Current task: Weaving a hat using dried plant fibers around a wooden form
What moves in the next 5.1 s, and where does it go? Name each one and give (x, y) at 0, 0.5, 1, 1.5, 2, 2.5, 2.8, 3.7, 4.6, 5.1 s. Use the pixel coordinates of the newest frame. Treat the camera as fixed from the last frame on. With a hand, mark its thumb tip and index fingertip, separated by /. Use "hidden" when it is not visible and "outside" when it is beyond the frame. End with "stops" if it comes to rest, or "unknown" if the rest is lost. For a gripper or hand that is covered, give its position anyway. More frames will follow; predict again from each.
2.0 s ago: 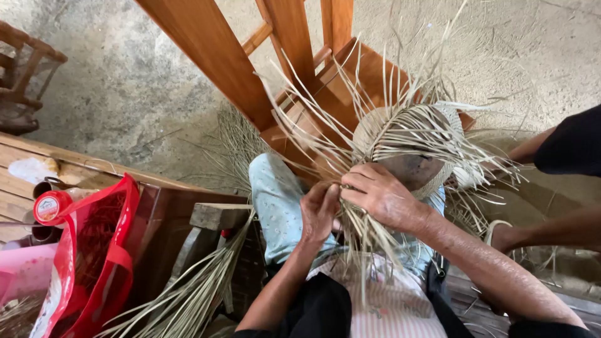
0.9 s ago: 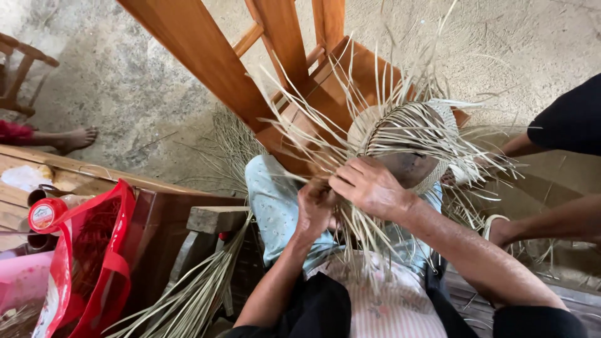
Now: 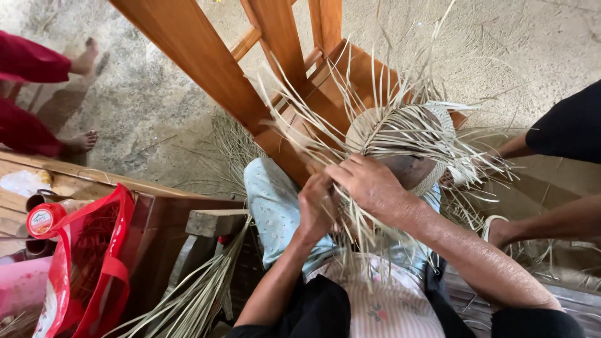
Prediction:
left hand: (344, 184)/(342, 178) (344, 180)/(347, 181) (340, 177)/(345, 177) (352, 184)/(348, 175) (347, 173)/(349, 170) (347, 179)/(346, 177) (347, 172)/(348, 173) (351, 171)/(350, 174) (335, 165)/(335, 169) (332, 208)/(328, 212)
right hand: (337, 180)/(332, 176) (343, 183)/(339, 177) (353, 191)/(349, 187) (345, 176)/(338, 170) (353, 182)/(345, 175) (347, 175)/(354, 176) (361, 184)/(360, 185) (442, 291)/(434, 294) (340, 217)/(330, 219) (340, 211)/(333, 206)

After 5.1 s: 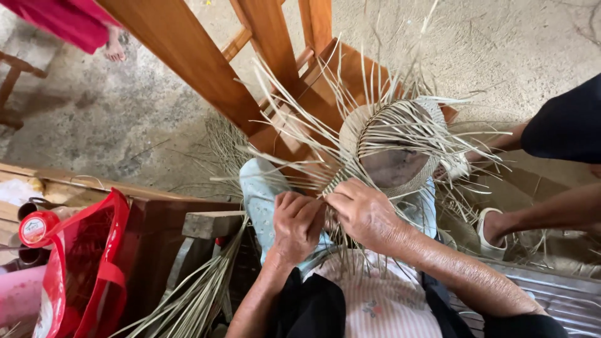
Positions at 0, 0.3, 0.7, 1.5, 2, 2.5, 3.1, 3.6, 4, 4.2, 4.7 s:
left hand: (326, 204)/(322, 208) (314, 217)/(313, 228) (271, 241)/(267, 256) (270, 161)/(266, 158) (284, 133)/(283, 138) (264, 161)/(263, 163) (234, 139)/(239, 137) (283, 120)/(286, 121) (260, 153)/(257, 159) (290, 168)/(287, 165) (311, 236)/(301, 227)
right hand: (334, 206)/(327, 201) (359, 169)/(359, 168) (433, 118)/(431, 128) (348, 202)/(344, 200) (354, 194)/(348, 194) (357, 195)/(352, 195) (433, 117)/(447, 92) (390, 158)/(386, 155) (402, 181)/(399, 175) (395, 189)/(391, 186) (357, 273)/(357, 281)

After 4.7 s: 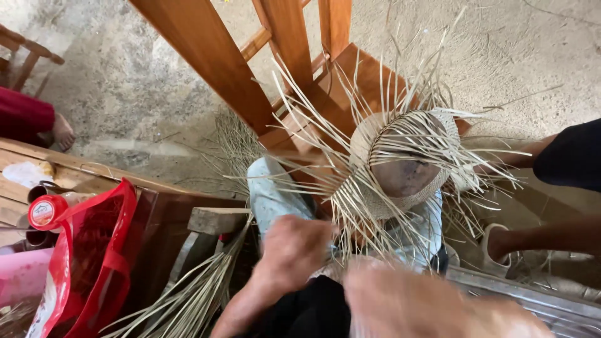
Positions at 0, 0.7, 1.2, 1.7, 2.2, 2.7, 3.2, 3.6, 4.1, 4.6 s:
left hand: (320, 239)/(309, 229) (280, 195)/(281, 195) (320, 214)/(317, 213) (320, 194)/(320, 191) (329, 194)/(326, 191) (328, 193)/(327, 194) (328, 197)/(328, 192) (333, 194)/(332, 194) stops
right hand: (366, 280)/(365, 288) (356, 199)/(354, 201) (337, 196)/(340, 195) (333, 196)/(342, 198) (362, 165)/(364, 169) (348, 191)/(356, 186) (326, 196)/(323, 189) (334, 202)/(327, 194) (338, 206)/(331, 195) (330, 188)/(325, 184)

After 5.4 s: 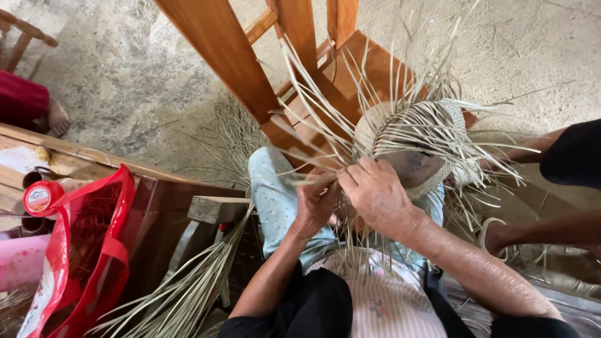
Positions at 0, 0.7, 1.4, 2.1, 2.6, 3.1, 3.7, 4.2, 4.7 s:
left hand: (346, 178)/(344, 182) (345, 176)/(344, 182) (339, 174)/(338, 175) (331, 182)/(335, 186) (366, 173)/(361, 167) (360, 175)/(356, 169) (366, 175)/(364, 171) (365, 169)/(367, 165) (363, 172)/(362, 166)
right hand: (346, 181)/(345, 179) (369, 215)/(372, 214) (394, 228)/(400, 234) (455, 233)/(446, 219) (403, 185)/(395, 176) (420, 142)/(423, 154) (401, 168)/(410, 169) (362, 155)/(373, 157) (357, 172)/(366, 176)

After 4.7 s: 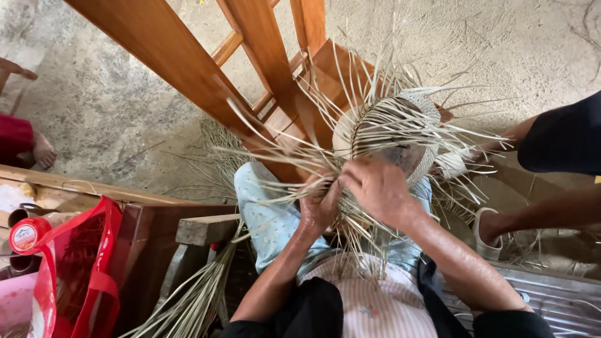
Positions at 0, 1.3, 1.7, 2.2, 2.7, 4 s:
left hand: (343, 180)/(342, 175) (326, 203)/(327, 202) (325, 200)/(326, 200) (320, 206)/(313, 189) (325, 201)/(324, 200) (331, 196)/(329, 195)
right hand: (336, 181)/(346, 184) (365, 179)/(369, 195) (316, 202)/(323, 198) (313, 193)/(322, 200) (315, 190)/(324, 198) (329, 200)/(328, 195)

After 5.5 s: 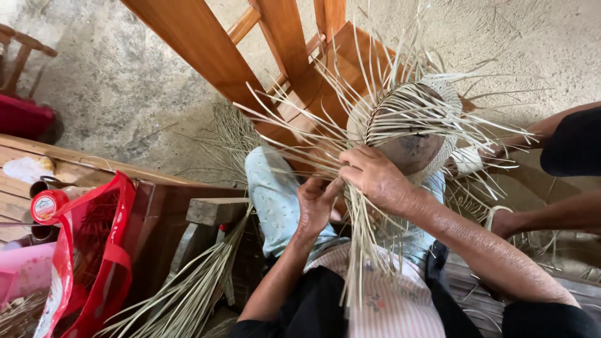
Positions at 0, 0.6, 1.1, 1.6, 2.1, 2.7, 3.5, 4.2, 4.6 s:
left hand: (343, 179)/(340, 179) (346, 181)/(342, 180) (343, 178)/(340, 175) (341, 176)/(337, 179) (343, 178)/(343, 177) (342, 173)/(342, 172) (338, 174)/(339, 168) (341, 169)/(343, 168) (347, 168)/(345, 163)
right hand: (342, 176)/(342, 176) (344, 174)/(348, 174) (323, 166)/(324, 168) (342, 181)/(345, 179) (348, 178)/(352, 177) (333, 165)/(339, 165) (331, 162)/(335, 162) (344, 178)/(344, 174) (351, 169)/(349, 167)

